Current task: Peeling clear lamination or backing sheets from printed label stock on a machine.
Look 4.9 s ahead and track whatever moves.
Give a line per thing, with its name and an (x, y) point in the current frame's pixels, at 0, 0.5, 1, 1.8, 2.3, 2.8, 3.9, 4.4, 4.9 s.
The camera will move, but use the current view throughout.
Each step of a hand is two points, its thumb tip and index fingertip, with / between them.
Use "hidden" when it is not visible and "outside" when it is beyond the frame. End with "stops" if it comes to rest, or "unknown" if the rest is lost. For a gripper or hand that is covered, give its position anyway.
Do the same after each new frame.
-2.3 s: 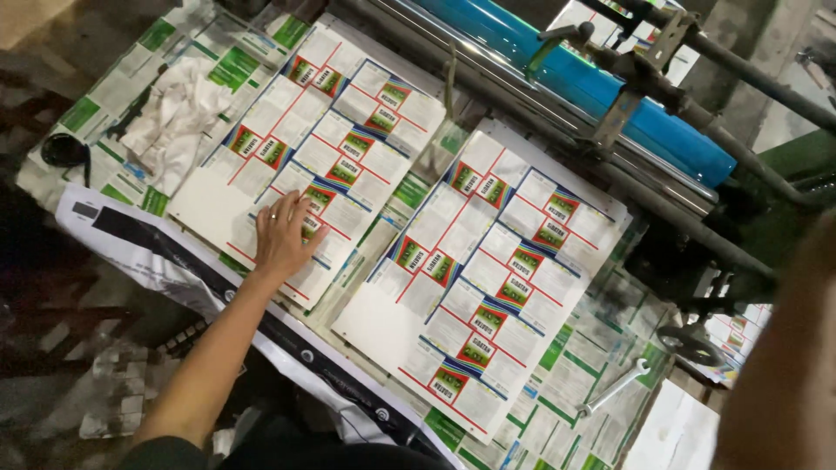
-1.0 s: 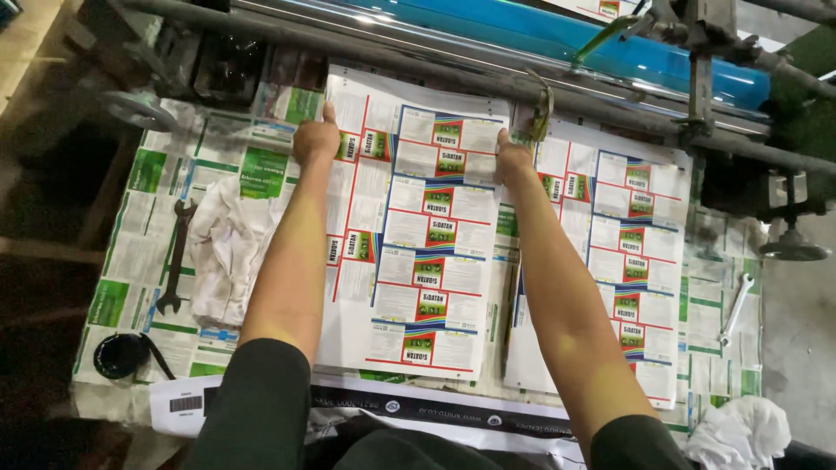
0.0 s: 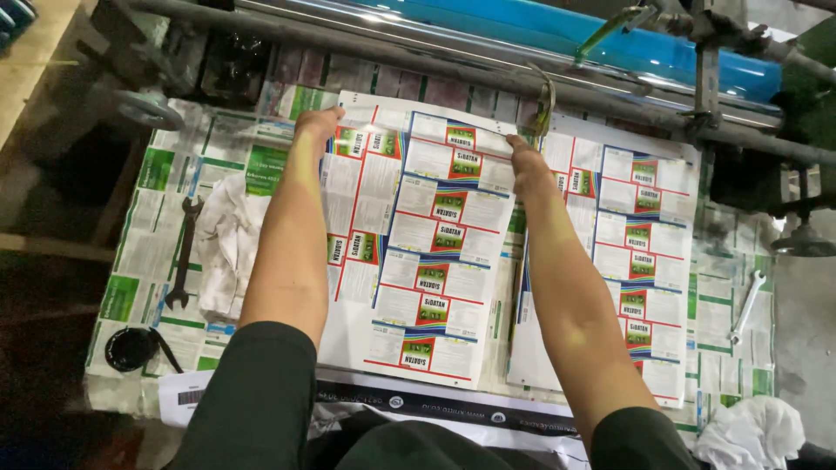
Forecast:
glossy printed label sheet: hidden hidden (426, 240) (431, 266) (451, 303) (468, 331) (468, 249) (503, 210) (503, 210)
glossy printed label sheet: (611, 261) (611, 261) (611, 261) (611, 261) (619, 273) (626, 277) (613, 262) (606, 251) (615, 218)
left hand: (344, 108)/(340, 120) (347, 117)/(328, 127) (402, 372)/(404, 320) (384, 390)/(397, 347) (391, 395)/(397, 387) (399, 397)/(400, 391) (403, 299)/(424, 274) (438, 329)/(436, 300) (415, 408)/(420, 358)
right hand: (509, 133)/(493, 139) (519, 138)/(521, 154) (593, 386)/(615, 355) (644, 413)/(625, 393) (650, 430)/(650, 425) (679, 430)/(672, 408) (627, 407)/(629, 387) (586, 397)/(607, 364) (594, 370)/(617, 334)

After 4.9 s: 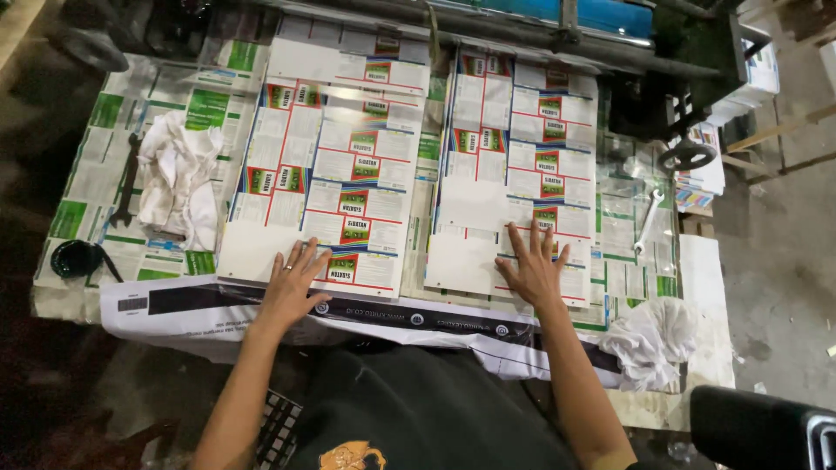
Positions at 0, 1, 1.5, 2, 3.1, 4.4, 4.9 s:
stack of printed label sheets: (329, 176) (329, 176) (329, 176) (363, 184) (352, 211) (351, 177) (351, 177)
glossy printed label sheet: (519, 141) (522, 85) (522, 85) hidden hidden hidden hidden
left hand: (329, 301)/(328, 250) (334, 286)/(322, 241) (275, 141)/(243, 130) (282, 67)/(257, 91) (299, 92)/(297, 108) (307, 103)/(285, 75) (332, 230)/(330, 195)
right hand: (496, 261)/(511, 224) (466, 242)/(482, 203) (427, 136)/(439, 132) (433, 88)/(441, 104) (446, 116)/(429, 123) (388, 106)/(412, 87) (400, 220)/(408, 194)

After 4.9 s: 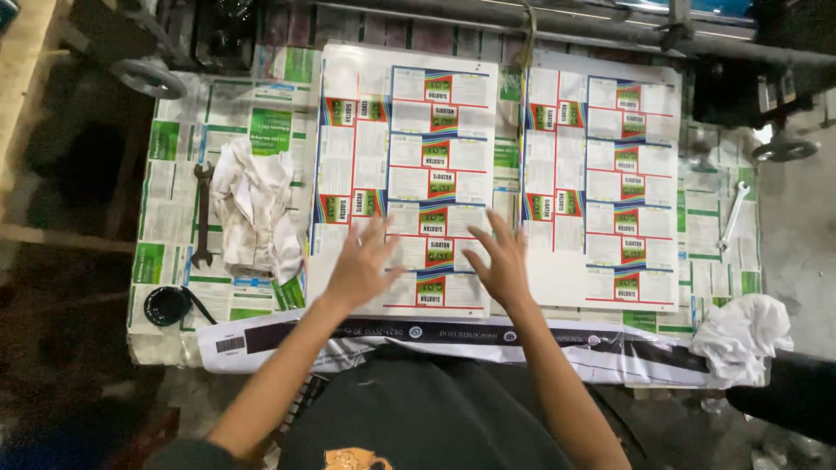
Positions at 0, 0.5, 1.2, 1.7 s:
left hand: (400, 272)/(395, 234) (387, 333)/(401, 302) (393, 321)/(396, 312) (398, 327)/(412, 307)
right hand: (469, 253)/(477, 224) (610, 340)/(596, 314) (620, 321)/(626, 320) (619, 328)/(610, 311)

